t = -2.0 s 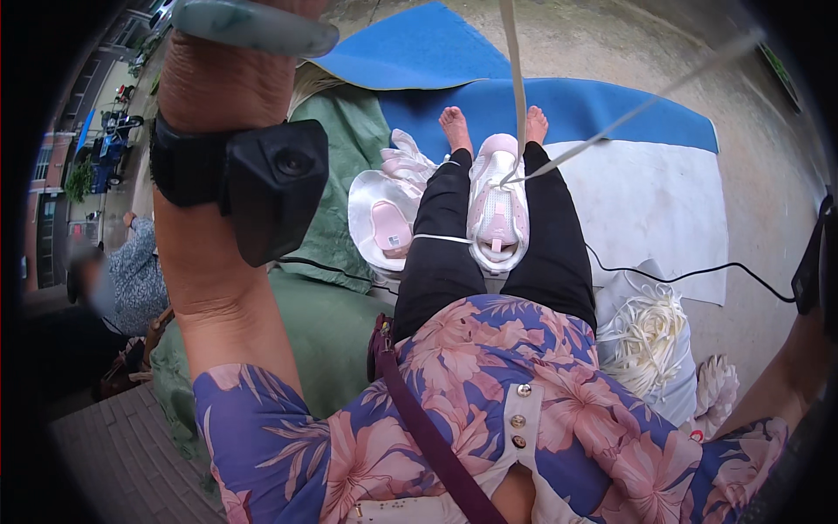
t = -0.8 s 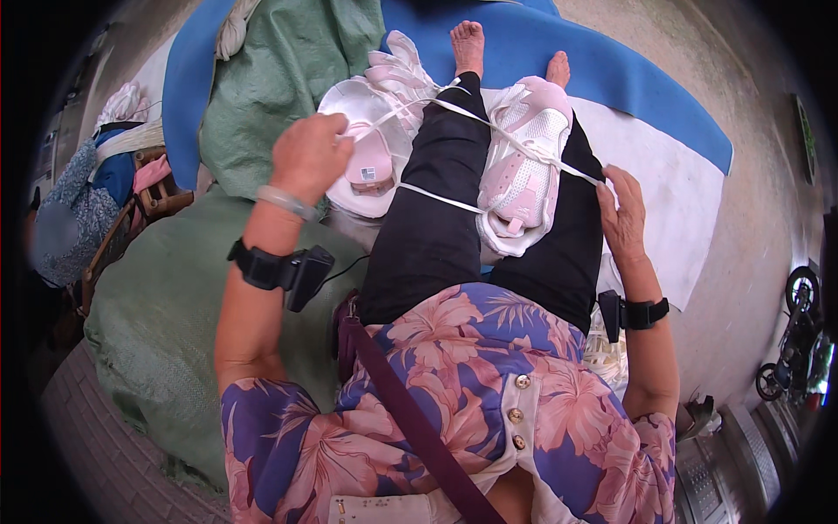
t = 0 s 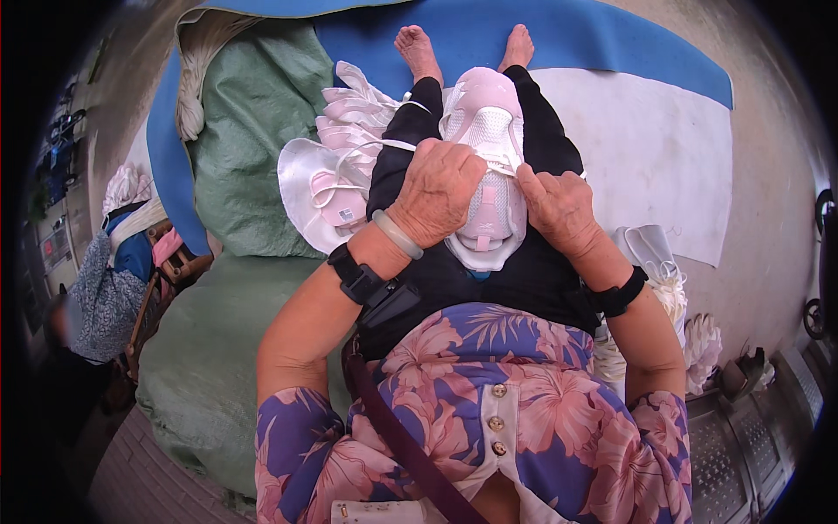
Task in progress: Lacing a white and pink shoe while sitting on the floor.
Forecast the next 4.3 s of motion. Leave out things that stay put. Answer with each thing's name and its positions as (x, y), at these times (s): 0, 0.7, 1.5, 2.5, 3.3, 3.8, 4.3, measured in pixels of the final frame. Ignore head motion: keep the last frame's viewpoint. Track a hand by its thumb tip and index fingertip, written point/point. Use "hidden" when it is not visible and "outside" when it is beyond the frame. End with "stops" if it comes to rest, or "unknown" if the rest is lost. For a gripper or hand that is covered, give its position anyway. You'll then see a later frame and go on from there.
white shoelace: (498, 165) (481, 165) (477, 163) (482, 159) (477, 158) (469, 152) (469, 151)
left hand: (475, 181)/(474, 169) (371, 207)/(373, 207) (254, 230)/(260, 240) (442, 165)/(447, 165) (445, 162)/(447, 164) (452, 158)/(448, 159) (460, 164)/(443, 157)
right hand: (531, 188)/(525, 175) (590, 214)/(586, 204) (645, 243)/(643, 252) (516, 168)/(515, 166) (496, 191)/(500, 179) (483, 177)/(476, 161) (482, 178)/(481, 161)

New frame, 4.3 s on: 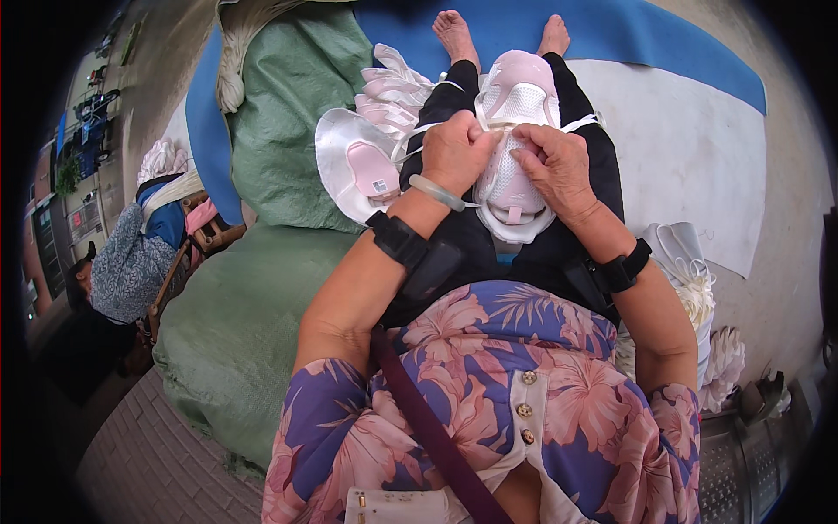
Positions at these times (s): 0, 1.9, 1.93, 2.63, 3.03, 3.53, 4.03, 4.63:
white shoelace: (508, 127) (487, 120) (488, 119) (511, 132) (522, 131) (514, 132) stops
left hand: (499, 140)/(482, 131) (484, 141)/(477, 137) (482, 140)/(474, 138) (479, 136)/(470, 110) (501, 159)/(503, 139) (465, 124)/(464, 116) (493, 162)/(490, 163) (475, 132)/(470, 141)
right hand: (520, 154)/(519, 137) (494, 144)/(497, 139) (494, 145)/(496, 140) (648, 236)/(650, 224) (572, 186)/(575, 158) (549, 184)/(551, 161) (538, 155)/(539, 136) (553, 161)/(558, 155)

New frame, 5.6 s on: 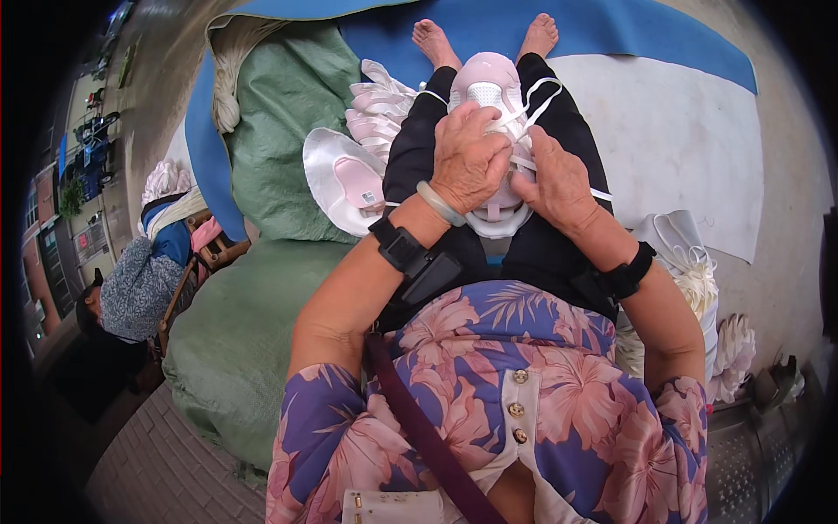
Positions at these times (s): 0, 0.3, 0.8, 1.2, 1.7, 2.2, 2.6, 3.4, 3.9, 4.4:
white shoelace: (515, 132) (518, 133) (518, 130) (517, 133) (486, 135) (489, 138) (482, 138) (499, 143) stops
left hand: (500, 154)/(503, 143) (508, 170)/(510, 158) (514, 151)/(509, 141) (498, 161)/(496, 156) (433, 170)/(429, 170) (434, 168)/(428, 170) (366, 189)/(362, 188) (412, 158)/(412, 146) (473, 166)/(466, 163) (483, 159)/(480, 146)
right hand: (516, 175)/(530, 134) (527, 165)/(531, 139) (535, 157)/(523, 136) (529, 164)/(530, 133) (529, 150)/(520, 135) (535, 158)/(526, 149) (536, 189)/(537, 193) (532, 144)/(532, 133) (535, 141)/(533, 132) (527, 148)/(526, 135)

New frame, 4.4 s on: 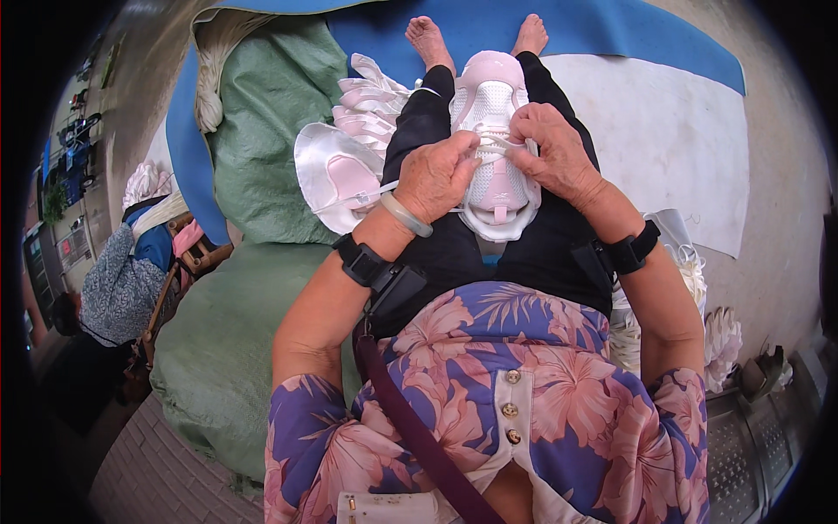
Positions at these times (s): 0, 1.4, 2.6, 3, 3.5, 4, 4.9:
left hand: (476, 160)/(473, 146) (471, 165)/(495, 136) (474, 169)/(469, 153) (474, 167)/(470, 156) (470, 171)/(464, 157) (438, 186)/(429, 190) (428, 179)/(425, 183)
right hand: (521, 149)/(519, 136) (505, 130)/(512, 140) (512, 148)/(518, 156) (490, 143)/(482, 137) (514, 127)/(517, 127) (507, 137)/(509, 143) (504, 135)/(520, 138)

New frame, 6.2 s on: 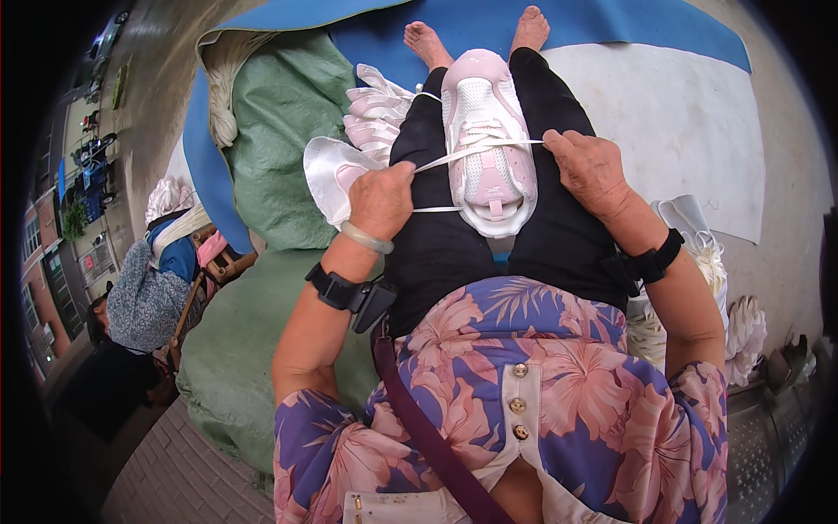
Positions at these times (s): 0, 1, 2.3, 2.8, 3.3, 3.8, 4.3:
left hand: (406, 175)/(408, 172) (345, 195)/(349, 185) (433, 134)/(446, 142) (447, 153)/(455, 149) (463, 155)/(459, 157) (465, 144)/(454, 141) (469, 138)/(459, 133)
right hand: (563, 150)/(557, 145) (740, 210)/(741, 198) (536, 142)/(534, 150) (524, 155)/(529, 149) (502, 168)/(503, 160) (488, 164)/(489, 154) (508, 129)/(497, 117)

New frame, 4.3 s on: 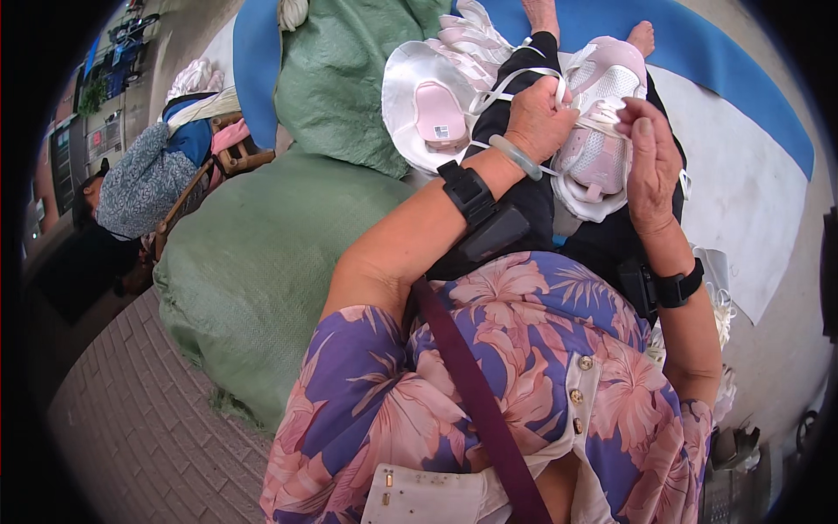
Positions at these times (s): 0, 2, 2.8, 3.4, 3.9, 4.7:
left hand: (572, 109)/(565, 100) (560, 110)/(555, 101) (571, 117)/(560, 98) (571, 155)/(570, 117) (554, 145)/(562, 124) (536, 105)/(522, 88)
right hand: (635, 121)/(623, 104) (594, 157)/(589, 140) (583, 144)/(587, 143) (584, 148)/(588, 143) (575, 139)/(578, 132) (682, 265)/(688, 261)

